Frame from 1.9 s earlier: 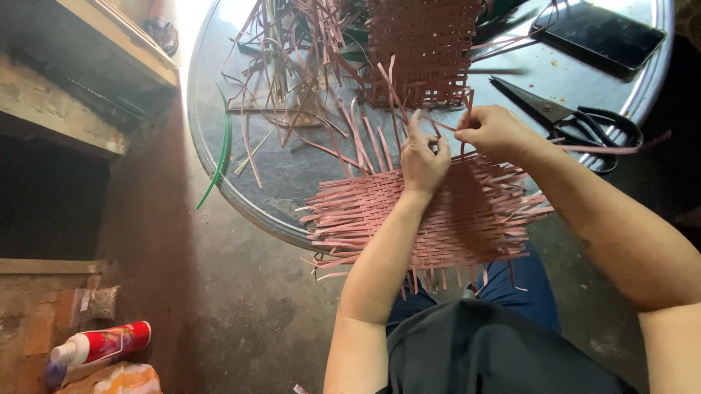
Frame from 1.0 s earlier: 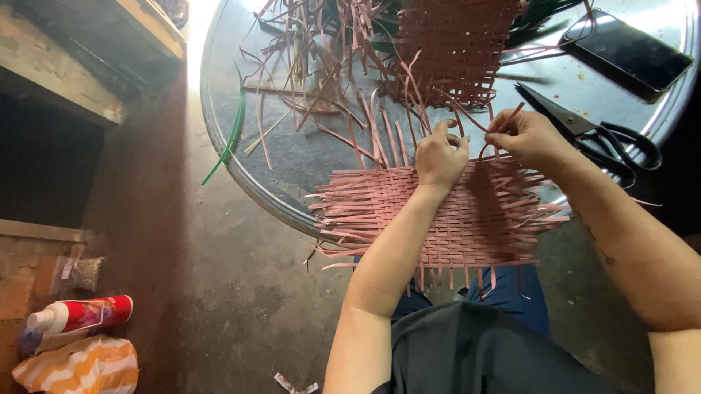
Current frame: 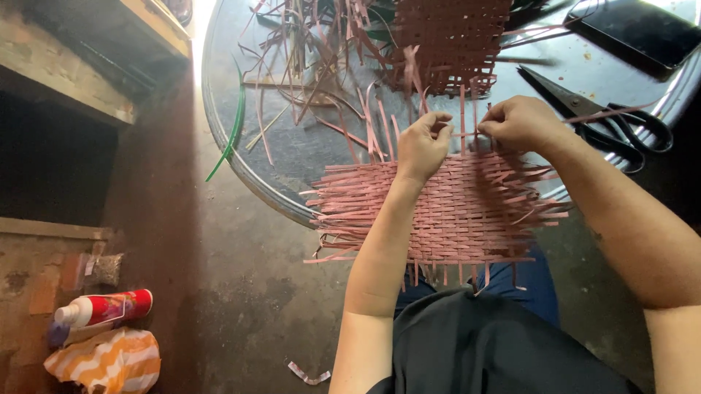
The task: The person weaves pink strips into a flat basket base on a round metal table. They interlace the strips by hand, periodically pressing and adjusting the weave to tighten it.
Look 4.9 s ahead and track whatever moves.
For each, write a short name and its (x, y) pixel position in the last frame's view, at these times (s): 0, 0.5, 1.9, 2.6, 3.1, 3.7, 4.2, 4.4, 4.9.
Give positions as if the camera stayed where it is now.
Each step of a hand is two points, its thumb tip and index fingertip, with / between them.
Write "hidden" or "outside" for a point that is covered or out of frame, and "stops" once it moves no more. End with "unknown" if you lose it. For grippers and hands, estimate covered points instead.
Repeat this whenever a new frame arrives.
long pink weaving strip: (531, 127) (514, 126) (506, 141) (507, 140) stops
left hand: (450, 130)/(453, 118) (441, 130)/(444, 111) (415, 96)/(423, 108) (417, 99)/(424, 112) (421, 117)/(426, 119) (430, 137)/(434, 129) (432, 136)/(425, 128) (432, 134)/(430, 124) (443, 137)/(439, 131)
right hand: (482, 126)/(481, 129) (463, 139)/(459, 133) (437, 144)/(434, 143) (442, 146)/(440, 144) (444, 135)/(445, 135) (444, 135)/(449, 136) (447, 132)/(449, 136) stops

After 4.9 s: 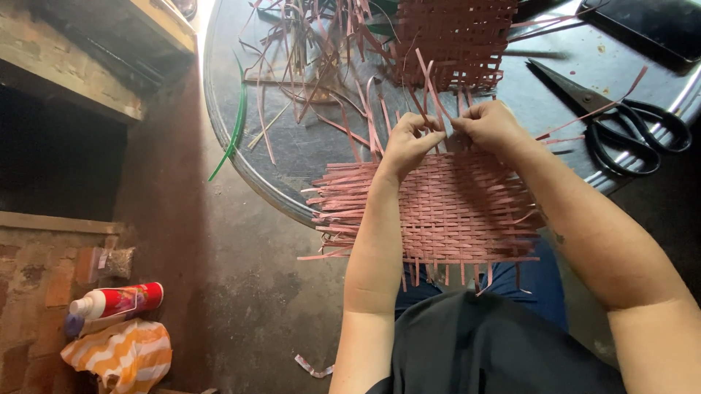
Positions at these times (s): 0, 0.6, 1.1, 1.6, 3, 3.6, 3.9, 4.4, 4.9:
long pink weaving strip: (517, 138) (517, 139) (517, 140) (517, 140) (509, 135) (513, 136) (516, 136) (512, 135) (489, 125)
left hand: (445, 134)/(442, 128) (440, 140)/(444, 131) (431, 131)/(426, 120) (429, 127)/(425, 120) (418, 109)/(418, 119) (412, 111)/(413, 122) (399, 138)/(400, 141) (404, 139)/(405, 139) (387, 143)/(390, 148)
right hand: (450, 125)/(454, 135) (450, 129)/(451, 135) (452, 134)/(450, 136) (450, 135)/(448, 136) (430, 137)/(428, 134) (433, 132)/(434, 129) (435, 129)/(435, 128) (430, 137)/(431, 130) (419, 143)/(415, 139)

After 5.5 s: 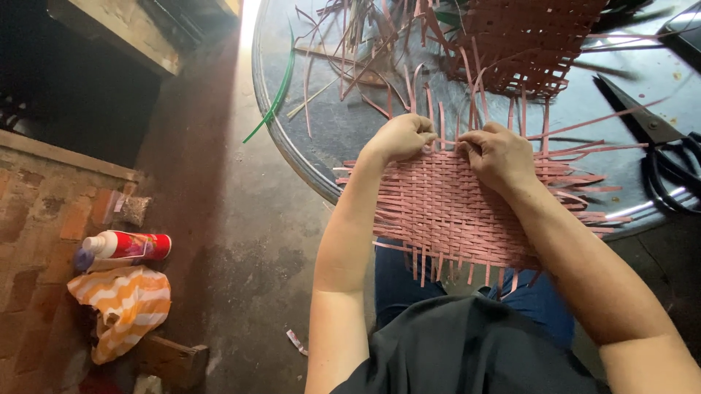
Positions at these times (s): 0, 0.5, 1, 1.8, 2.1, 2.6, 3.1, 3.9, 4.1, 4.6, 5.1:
long pink weaving strip: (545, 135) (549, 137) (550, 136) (547, 137) (543, 137) (541, 134) (542, 134) (535, 128) stops
left hand: (433, 139)/(433, 147) (440, 116)/(431, 121) (449, 121)/(447, 122) (433, 141)/(438, 129) (428, 145)/(426, 143) (422, 142)/(416, 145) (422, 123)/(419, 139) (426, 122)/(421, 127) (424, 122)/(421, 124) (428, 124)/(423, 128) (425, 146)/(423, 146)
right hand: (460, 143)/(461, 141) (462, 141)/(465, 140) (464, 140)/(468, 138) (464, 140)/(466, 140) (464, 141)/(463, 139) (464, 141)/(463, 135) (436, 146)/(429, 140) (433, 145)/(443, 144) (432, 145)/(443, 144) (435, 145)/(444, 144) (438, 146)/(437, 142)

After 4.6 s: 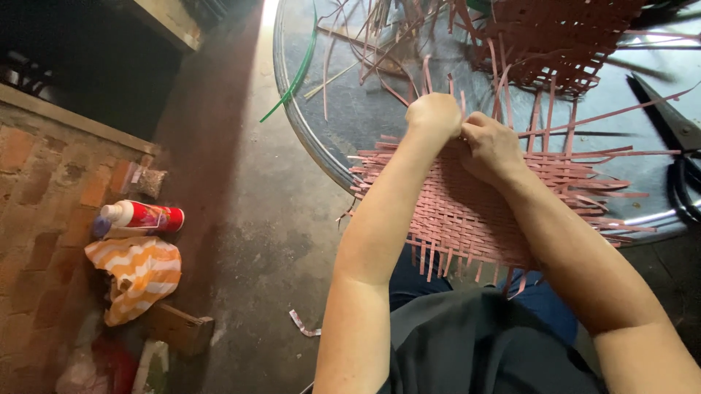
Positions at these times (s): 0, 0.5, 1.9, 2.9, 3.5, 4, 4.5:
long pink weaving strip: (559, 129) (556, 129) (556, 130) (533, 132) stops
left hand: (448, 117)/(443, 121) (443, 140)/(441, 140) (440, 141)/(442, 142) (414, 122)/(409, 124) (420, 126)/(420, 121) (414, 140)/(415, 132) (411, 143)/(410, 134)
right hand: (454, 139)/(463, 139) (457, 140)/(456, 136) (455, 138)/(455, 134) (457, 139)/(460, 135) (438, 144)/(430, 138) (437, 141)/(432, 136) (436, 137)/(433, 138)

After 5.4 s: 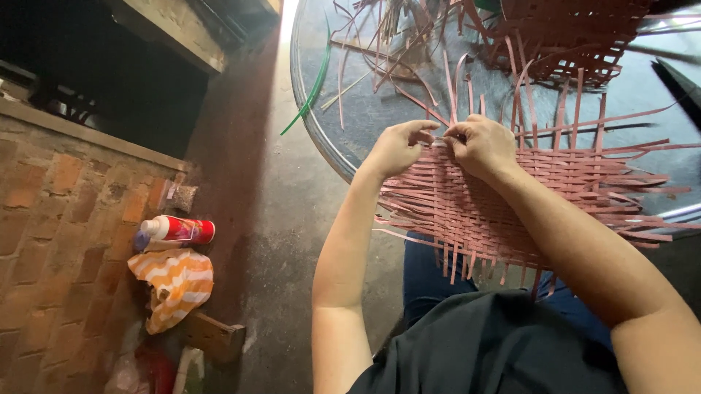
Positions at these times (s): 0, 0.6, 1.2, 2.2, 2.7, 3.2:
pink woven basket base: (505, 204) (505, 203) (503, 204) (509, 197) (512, 188) (512, 187)
long pink weaving strip: (541, 131) (539, 130) (538, 130) (548, 124) stops
left hand: (416, 148)/(437, 127) (427, 142)/(430, 142) (431, 147)/(433, 142) (497, 172)/(487, 133) (495, 154)/(491, 116) (494, 151)/(487, 125)
right hand: (447, 140)/(446, 136) (453, 142)/(445, 136) (458, 141)/(451, 137) (510, 168)/(537, 122) (507, 153)/(539, 115) (508, 154)/(536, 123)

